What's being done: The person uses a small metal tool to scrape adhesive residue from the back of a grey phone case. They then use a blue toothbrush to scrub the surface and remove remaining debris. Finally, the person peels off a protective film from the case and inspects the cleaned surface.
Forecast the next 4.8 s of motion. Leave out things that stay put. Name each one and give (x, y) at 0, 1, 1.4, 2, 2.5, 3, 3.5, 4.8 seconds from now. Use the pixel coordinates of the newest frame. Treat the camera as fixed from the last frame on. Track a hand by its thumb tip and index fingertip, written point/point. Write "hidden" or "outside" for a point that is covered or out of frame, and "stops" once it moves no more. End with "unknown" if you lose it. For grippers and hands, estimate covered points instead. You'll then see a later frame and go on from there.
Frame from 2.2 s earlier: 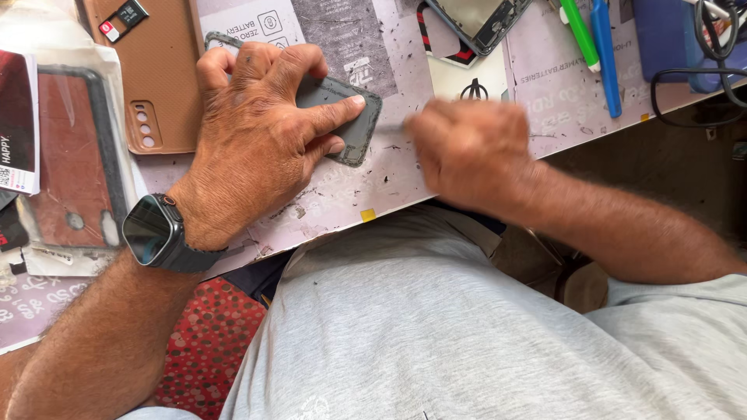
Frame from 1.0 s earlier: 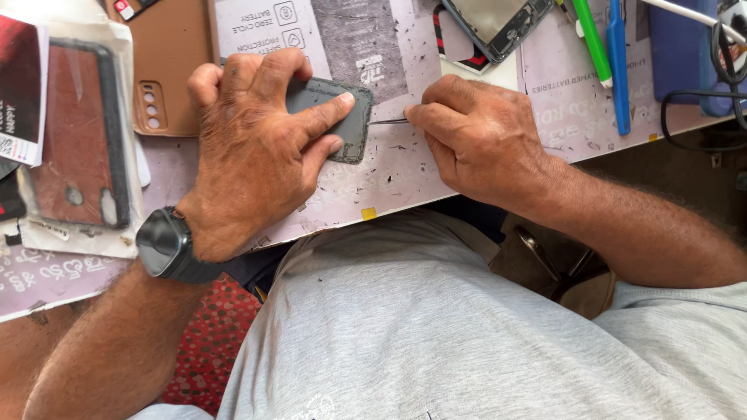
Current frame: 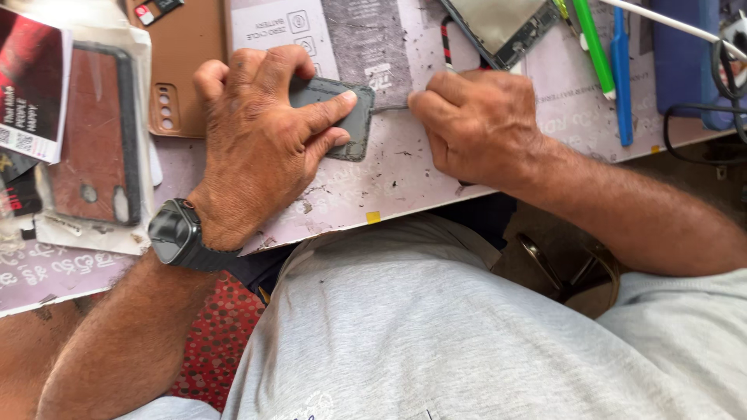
grey phone back panel: (315, 111) (315, 111) (315, 112) (316, 111) (313, 116) (312, 117) (318, 125) (315, 137)
metal tweezers: (406, 108) (401, 128) (396, 128) (402, 104) (400, 115) (394, 104) (405, 118) (387, 139)
left hand: (344, 141)/(347, 107) (349, 147)/(346, 108) (353, 147)/(346, 107) (350, 146)/(349, 110) (353, 149)/(346, 110) (349, 151)/(345, 107) (351, 141)/(331, 83) (338, 145)/(349, 99)
right hand: (422, 112)/(417, 112) (415, 124)/(411, 119) (415, 119)/(413, 121) (418, 111)/(421, 121) (415, 109)/(423, 115) (415, 98)/(413, 103) (418, 117)/(422, 120) (404, 147)/(396, 135)

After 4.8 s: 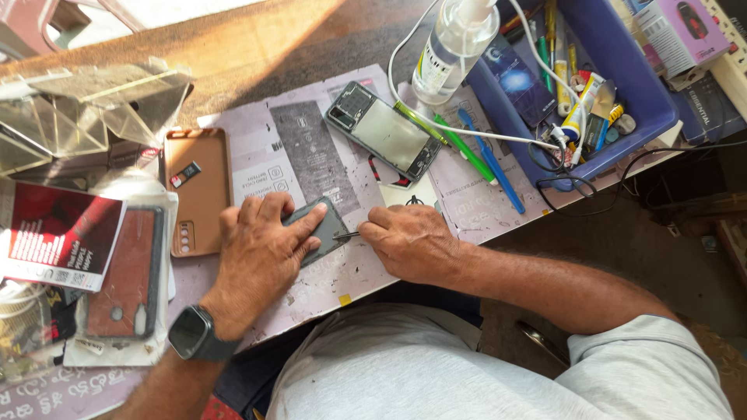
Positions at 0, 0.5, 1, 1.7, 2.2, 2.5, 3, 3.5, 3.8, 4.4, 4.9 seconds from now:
grey phone back panel: (301, 238) (294, 226) (302, 224) stops
metal tweezers: (356, 234) (363, 215) (364, 231) (363, 230) (364, 230) (366, 226) (367, 222) (370, 220) (362, 225) (359, 233) (363, 213)
right hand: (370, 239)/(362, 230) (372, 219)/(371, 211) (374, 230)/(373, 230) (367, 224)/(371, 226) (368, 223)/(374, 226) (369, 219)/(377, 223) (368, 220)/(377, 227) (371, 222)/(381, 229) (370, 227)/(372, 229) (368, 235)/(372, 234) (375, 217)/(382, 219)

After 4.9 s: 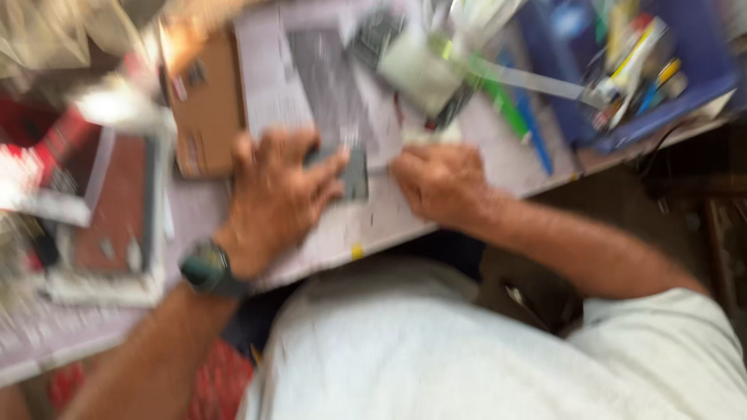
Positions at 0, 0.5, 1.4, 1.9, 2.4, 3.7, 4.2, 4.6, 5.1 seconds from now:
grey phone back panel: (320, 173) (318, 170) (318, 172) (320, 174) (305, 195) (228, 148) (308, 141) (334, 174) (332, 163)
metal tweezers: (385, 170) (393, 158) (396, 163) (405, 181) (432, 101) hidden (382, 324) (381, 256) (379, 177)
left hand: (342, 195)/(349, 158) (350, 190)/(349, 156) (344, 191)/(347, 156) (339, 200)/(335, 139) (327, 212)/(322, 169) (192, 114)/(196, 121) (277, 99)/(259, 129) (320, 152)/(321, 123) (347, 191)/(332, 133)
right hand: (399, 176)/(405, 178) (398, 162)/(408, 166) (401, 159)/(410, 163) (407, 181)/(412, 186) (434, 118)/(444, 98) (352, 185)/(306, 155) (389, 287)/(350, 272) (418, 247)/(412, 224) (398, 184)/(388, 169)

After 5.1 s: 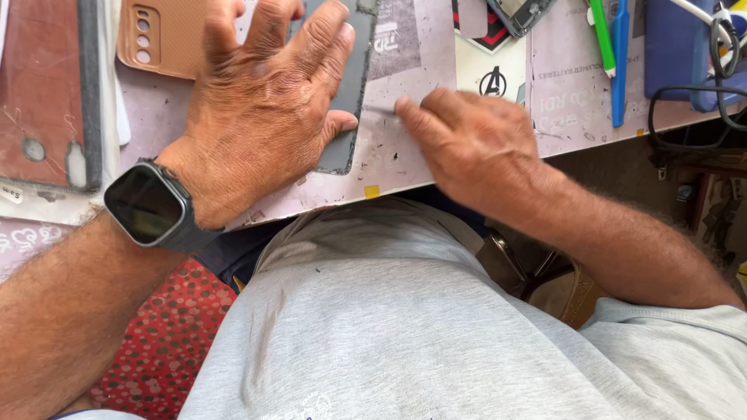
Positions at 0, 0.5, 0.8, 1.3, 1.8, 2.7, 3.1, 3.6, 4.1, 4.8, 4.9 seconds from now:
metal tweezers: (391, 111) (389, 117) (394, 118) (395, 116) (405, 91) (403, 87) (397, 117) (404, 98) (401, 106) (427, 36) (412, 41)
left hand: (347, 124)/(333, 39) (339, 138)/(343, 53) (337, 147)/(347, 60) (342, 149)/(360, 75) (345, 145)/(364, 75) (349, 151)/(358, 53) (351, 151)/(357, 53) (350, 153)/(360, 53) (350, 152)/(358, 46) (347, 155)/(358, 57) (347, 155)/(358, 57)
right hand: (415, 122)/(403, 101) (415, 123)/(400, 100) (417, 120)/(409, 109) (419, 119)/(409, 110) (424, 96)/(419, 87) (413, 99)/(402, 90) (412, 114)/(413, 115) (415, 113)/(407, 107) (432, 79)/(422, 77) (439, 45)/(442, 53) (433, 41)/(434, 52)

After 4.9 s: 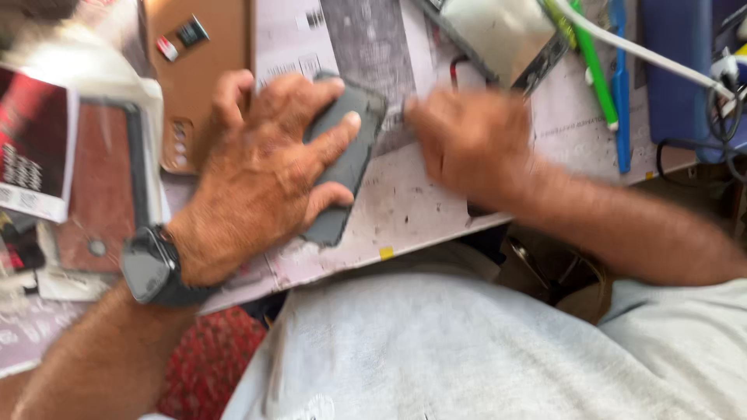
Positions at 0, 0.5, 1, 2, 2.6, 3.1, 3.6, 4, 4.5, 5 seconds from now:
grey phone back panel: (334, 159) (330, 163) (326, 166) (319, 152) (327, 155) (327, 153) (329, 160) stops
metal tweezers: (403, 111) (405, 125) (390, 151) (408, 167) (399, 162) (403, 160) (396, 164) (399, 168) (398, 161) (408, 149)
left hand: (352, 208)/(357, 128) (344, 207)/(360, 137) (337, 189)/(360, 137) (349, 181)/(351, 151) (354, 177)/(356, 134) (361, 177)/(357, 113) (363, 183)/(360, 120) stops
right hand: (421, 109)/(422, 118) (415, 129)/(420, 124) (393, 164)/(379, 130) (418, 171)/(413, 157) (408, 160)/(408, 157) (411, 156)/(410, 153) (410, 160)/(404, 154) (416, 165)/(411, 160) (408, 163)/(409, 156) (410, 157)/(417, 151)

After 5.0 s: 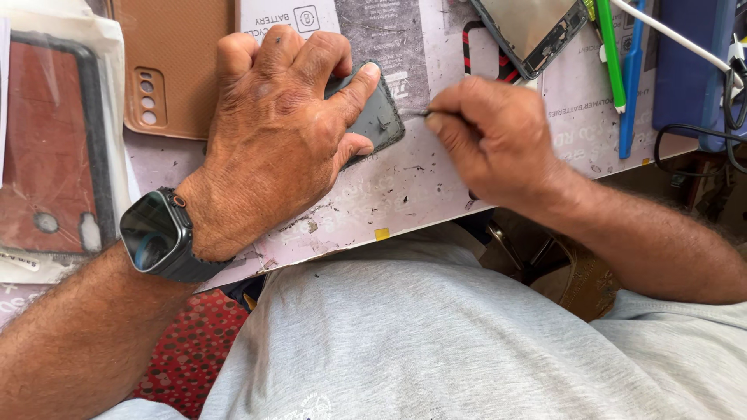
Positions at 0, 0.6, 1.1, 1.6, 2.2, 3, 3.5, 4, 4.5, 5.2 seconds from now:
grey phone back panel: (334, 126) (330, 125) (328, 144) (345, 135) (338, 123) (338, 151) (340, 150) (342, 153) (344, 154) (337, 159)
metal tweezers: (425, 112) (386, 151) (483, 166) (464, 188) (412, 136) (410, 125) (416, 118) (423, 124) (421, 120) (477, 132)
left hand: (373, 149)/(375, 73) (367, 149)/(374, 70) (371, 163)/(373, 89) (373, 138)/(393, 88) (363, 153)/(375, 75) (379, 155)/(382, 90) (380, 158)/(383, 90) (381, 160)/(386, 92) (384, 163)/(392, 97) (379, 167)/(385, 103)
right hand: (426, 121)/(434, 116) (398, 137)/(393, 124) (465, 159)/(473, 150) (465, 213)/(455, 184) (435, 143)/(420, 112) (441, 145)/(427, 118) (440, 137)/(428, 111) (452, 141)/(437, 109) (444, 138)/(433, 118) (454, 148)/(432, 118)

